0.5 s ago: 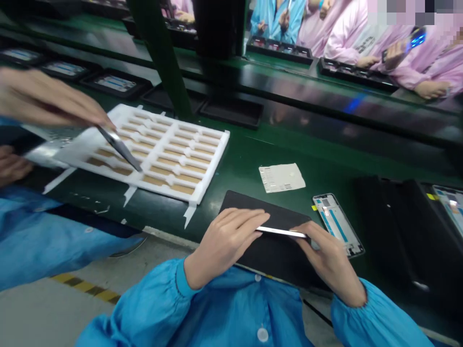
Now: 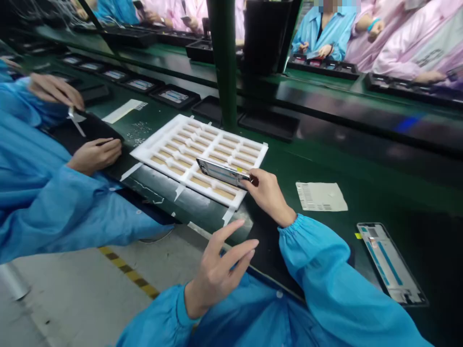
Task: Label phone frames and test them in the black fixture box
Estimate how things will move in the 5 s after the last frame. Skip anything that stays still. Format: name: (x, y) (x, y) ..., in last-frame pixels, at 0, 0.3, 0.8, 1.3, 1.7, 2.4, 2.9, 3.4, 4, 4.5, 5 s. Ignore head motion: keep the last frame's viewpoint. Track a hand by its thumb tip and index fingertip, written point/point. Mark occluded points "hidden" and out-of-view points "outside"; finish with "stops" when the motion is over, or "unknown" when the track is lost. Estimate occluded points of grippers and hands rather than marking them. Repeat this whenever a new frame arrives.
phone frame with yellow tab: (226, 173) (215, 173) (217, 169) stops
phone frame with yellow tab: outside outside outside outside outside (340, 228) (325, 220) (329, 228) (333, 232) (381, 246) (395, 256)
shallow black plastic tray: outside outside outside outside hidden (335, 135) (313, 135) stops
left hand: (245, 249)/(256, 242) (238, 244)/(249, 237) (283, 253)/(297, 251) (420, 344)/(441, 337) (424, 268)/(407, 247) (330, 224)/(326, 220) (325, 226)/(320, 217) (324, 227)/(318, 221) (325, 228)/(318, 224) (333, 240)/(342, 237) (341, 247)/(343, 247)
right hand: (243, 180)/(245, 184) (229, 181)/(232, 180) outside outside outside (337, 150)/(334, 148) (326, 189)/(325, 192) (326, 202)/(325, 206) (366, 193)/(361, 198) (360, 249)/(361, 243) (368, 261)/(362, 256)

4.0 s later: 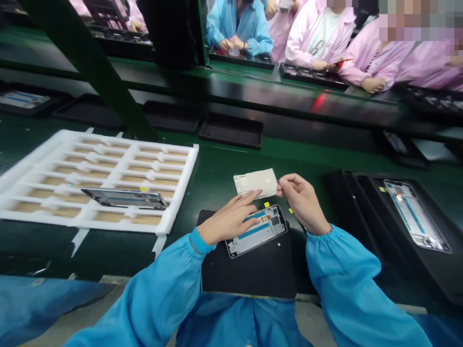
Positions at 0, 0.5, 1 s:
phone frame with yellow tab: (256, 230) (271, 236) (282, 242)
left hand: (260, 222)/(257, 218) (261, 236)/(269, 229) (267, 242)/(270, 240)
right hand: (280, 179)/(280, 183) (281, 238)/(280, 231) (290, 245)/(283, 243)

